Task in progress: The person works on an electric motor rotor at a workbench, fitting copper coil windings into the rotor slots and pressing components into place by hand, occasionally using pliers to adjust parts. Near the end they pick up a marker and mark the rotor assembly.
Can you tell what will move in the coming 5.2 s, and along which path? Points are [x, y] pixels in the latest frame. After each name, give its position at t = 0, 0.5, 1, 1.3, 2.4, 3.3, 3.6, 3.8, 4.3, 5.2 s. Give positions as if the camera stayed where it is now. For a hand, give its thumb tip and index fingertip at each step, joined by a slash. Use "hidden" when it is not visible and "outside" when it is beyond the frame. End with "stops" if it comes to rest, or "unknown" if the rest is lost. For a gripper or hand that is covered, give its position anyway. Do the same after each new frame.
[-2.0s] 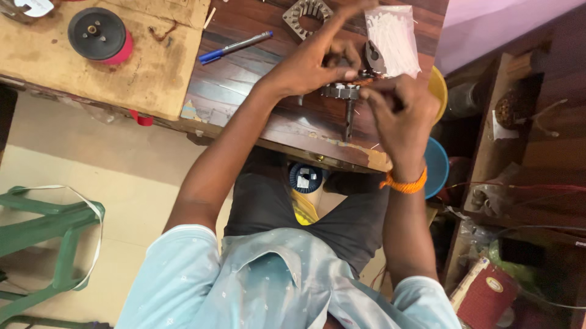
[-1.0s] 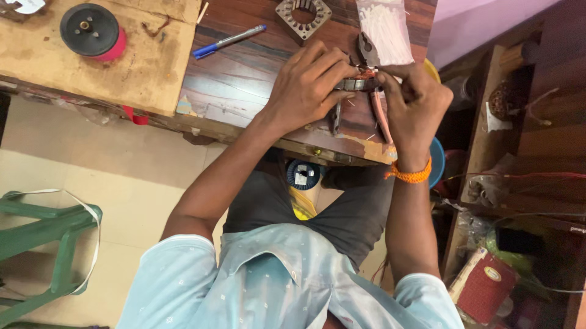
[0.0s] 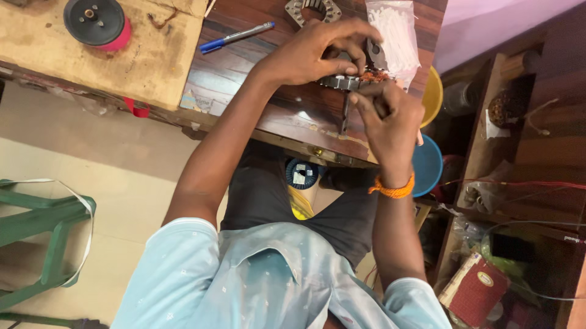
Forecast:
left hand: [357, 74]/[380, 37] [366, 99]/[374, 65] [363, 99]/[366, 73] [367, 92]/[365, 58] [362, 77]/[361, 61] [349, 103]/[363, 77] [375, 69]/outside [357, 75]/outside [355, 111]/[376, 69] [380, 73]/outside
right hand: [354, 98]/[367, 98] [360, 114]/[368, 120] [393, 84]/[397, 79] [384, 61]/[397, 60] [355, 100]/[361, 104] [373, 63]/[381, 57] [377, 48]/[388, 47] [372, 71]/[383, 76] [346, 126]/[352, 130] [383, 53]/[394, 53]

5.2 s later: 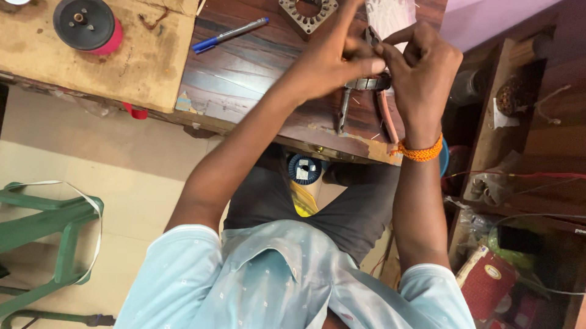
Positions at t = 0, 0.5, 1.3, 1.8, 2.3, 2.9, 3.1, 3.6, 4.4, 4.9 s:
left hand: [380, 66]/outside [353, 74]/[375, 23] [360, 94]/[365, 69] [377, 54]/outside [360, 74]/[372, 49] [360, 93]/[369, 66] [361, 93]/[370, 66] [371, 61]/outside [368, 93]/[373, 63] [357, 96]/[365, 68]
right hand: [383, 45]/[395, 44] [348, 103]/[355, 102] [386, 62]/[393, 65] [385, 39]/[400, 42] [347, 103]/[364, 111] [397, 79]/[403, 80] [389, 56]/[397, 55] [382, 42]/[405, 49] [393, 106]/[394, 101] [384, 60]/[392, 56]

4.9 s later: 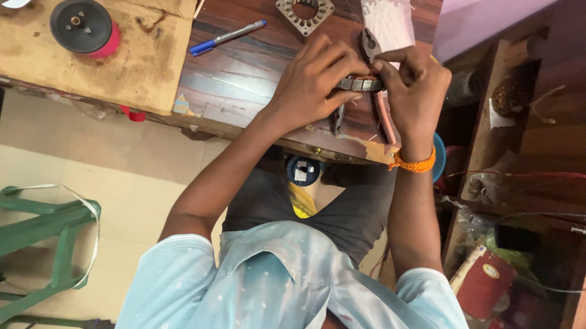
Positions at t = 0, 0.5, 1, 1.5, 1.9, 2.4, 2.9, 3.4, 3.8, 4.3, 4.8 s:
left hand: [354, 97]/[362, 69] [370, 63]/outside [354, 72]/[375, 9] [366, 98]/[369, 68] [364, 92]/[363, 68] [378, 60]/outside [365, 80]/[377, 55] [357, 92]/[368, 68] [366, 94]/[370, 44] [360, 57]/outside [361, 82]/[384, 31]
right hand: [381, 62]/[389, 58] [375, 48]/[392, 48] [355, 102]/[360, 101] [382, 111]/[386, 107] [383, 67]/[388, 61] [389, 43]/[406, 46] [350, 111]/[358, 107] [397, 89]/[402, 89] [382, 53]/[390, 50] [374, 68]/[391, 69] [342, 114]/[351, 120]

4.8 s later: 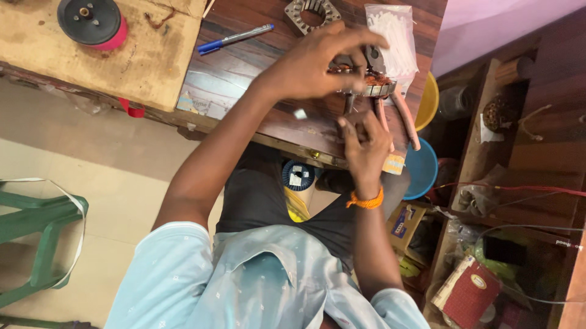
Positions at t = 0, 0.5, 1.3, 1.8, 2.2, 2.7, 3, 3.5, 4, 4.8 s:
left hand: [362, 90]/[387, 43] [361, 100]/[368, 74] [363, 74]/outside [364, 114]/[387, 64] [357, 103]/[365, 78] [370, 91]/[365, 27] [379, 72]/outside [360, 83]/[386, 46] [359, 104]/[366, 79] [364, 82]/[383, 4]
right hand: [342, 120]/[350, 127] [395, 93]/[402, 95] [376, 77]/[391, 75] [348, 127]/[356, 130] [387, 98]/[390, 97] [378, 61]/[390, 59] [386, 51]/[408, 62] [344, 113]/[353, 116] [392, 103]/[397, 102] [374, 84]/[384, 91]

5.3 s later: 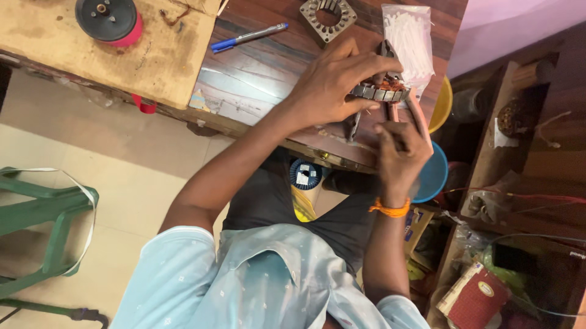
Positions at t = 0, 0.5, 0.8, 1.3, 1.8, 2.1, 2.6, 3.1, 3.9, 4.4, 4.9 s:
left hand: [376, 110]/[397, 66] [376, 103]/[383, 77] [400, 77]/[401, 19] [385, 85]/[405, 18] [382, 101]/[399, 69] [365, 104]/[380, 80] [396, 80]/[396, 7] [377, 82]/[403, 23] [374, 103]/[383, 81] [393, 75]/outside [384, 84]/[401, 57]
right hand: [380, 126]/[385, 127] [402, 76]/[414, 85] [406, 61]/[423, 72] [384, 90]/[399, 93] [388, 124]/[391, 122] [408, 103]/[413, 102] [404, 60]/[418, 67] [375, 104]/[387, 107] [410, 78]/[417, 82] [400, 55]/[428, 69] [374, 108]/[381, 106]

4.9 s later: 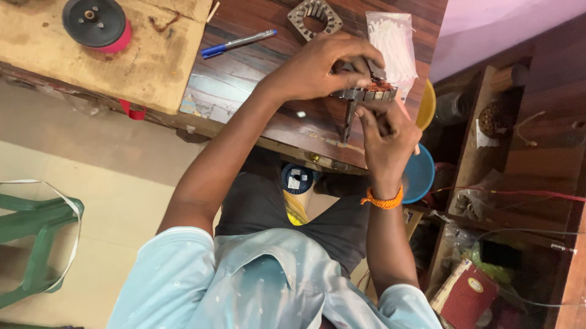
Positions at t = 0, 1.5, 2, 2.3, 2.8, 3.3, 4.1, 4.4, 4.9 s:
left hand: [370, 87]/[385, 61] [374, 80]/[372, 1] [371, 109]/[389, 58] [366, 96]/[376, 53] [374, 118]/[379, 66] [353, 113]/[367, 85] [371, 82]/[374, 5] [357, 86]/[372, 70] [361, 110]/[369, 83]
right hand: [362, 111]/[368, 108] [382, 88]/[395, 90] [369, 112]/[375, 111] [366, 112]/[370, 112] [367, 120]/[368, 117] [381, 111]/[383, 106] [382, 63]/[406, 75] [347, 113]/[355, 112] [378, 129]/[382, 126]

